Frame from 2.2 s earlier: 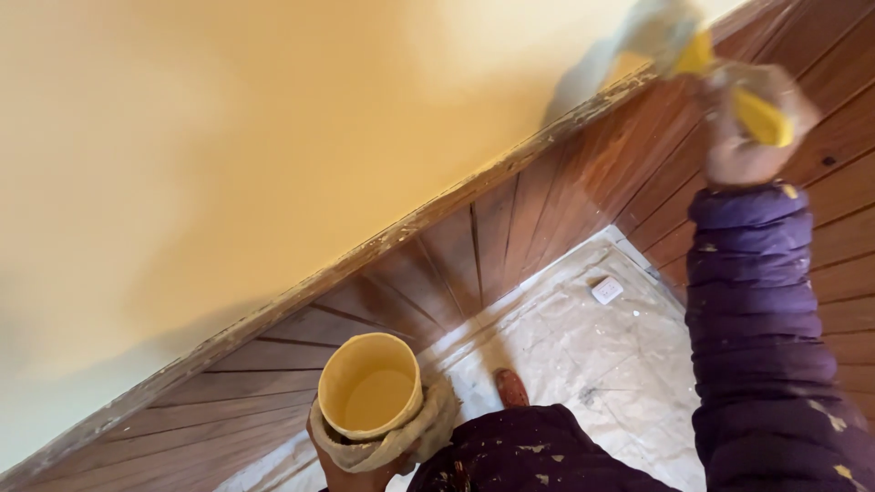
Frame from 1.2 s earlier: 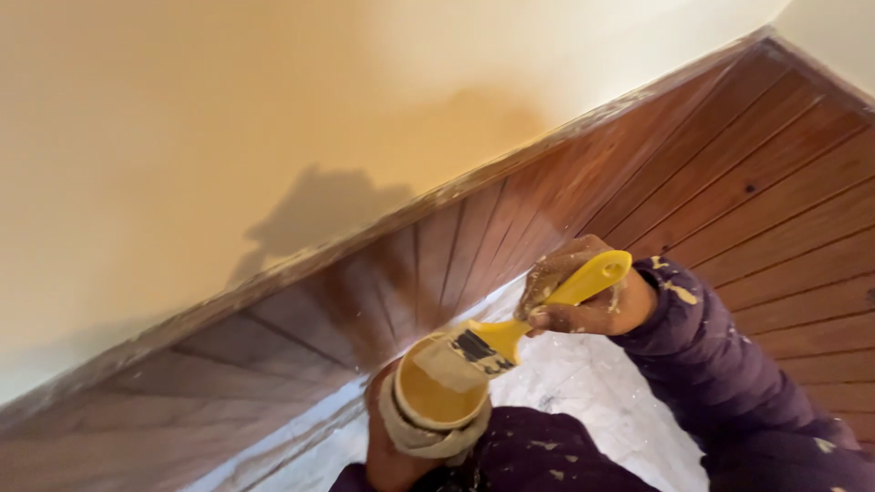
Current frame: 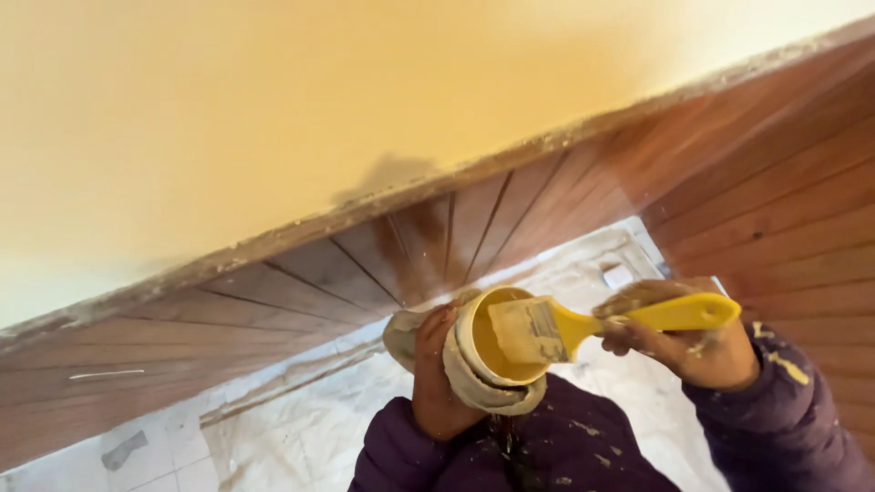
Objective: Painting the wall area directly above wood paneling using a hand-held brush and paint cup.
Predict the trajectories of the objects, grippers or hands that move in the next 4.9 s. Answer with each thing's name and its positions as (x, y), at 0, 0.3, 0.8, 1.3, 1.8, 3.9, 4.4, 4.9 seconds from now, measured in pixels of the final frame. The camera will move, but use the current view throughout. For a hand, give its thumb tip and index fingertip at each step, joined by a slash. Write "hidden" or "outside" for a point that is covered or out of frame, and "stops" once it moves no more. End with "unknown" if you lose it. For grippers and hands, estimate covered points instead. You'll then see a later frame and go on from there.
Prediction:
yellow-handled paintbrush: (597, 327) (606, 334) (619, 259) (691, 159) (597, 204) (863, 113) (718, 122) (637, 161)
yellow paint cup wrapped in a rag: (495, 348) (484, 345) (476, 310) (461, 329) (448, 339) hidden hidden (438, 337)
left hand: (520, 386)/(452, 317) (509, 363)/(449, 300) (505, 377)/(453, 284) (487, 386)/(446, 311) (479, 392)/(442, 325) unknown
right hand: (611, 338)/(604, 325) (635, 351)/(626, 333) (633, 286)/(631, 271) (693, 175)/(690, 179) (612, 216)/(620, 216) (867, 118)/(859, 134) (732, 138)/(722, 138) (641, 190)/(640, 190)

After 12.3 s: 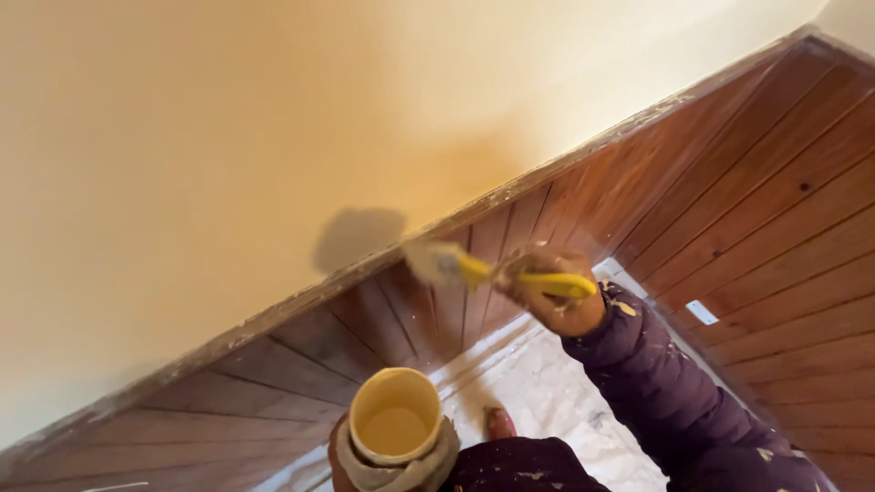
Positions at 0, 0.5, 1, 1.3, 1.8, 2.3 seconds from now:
yellow-handled paintbrush: (495, 277) (510, 371) (445, 408) (482, 384) (521, 388) (545, 277)
yellow paint cup wrapped in a rag: hidden (428, 426) (440, 433) (432, 425) (404, 429) (403, 425)
right hand: (511, 284)/(513, 283) (520, 368)/(519, 363) (447, 425)/(447, 406) (485, 392)/(480, 381) (554, 397)/(539, 379) (560, 292)/(558, 283)

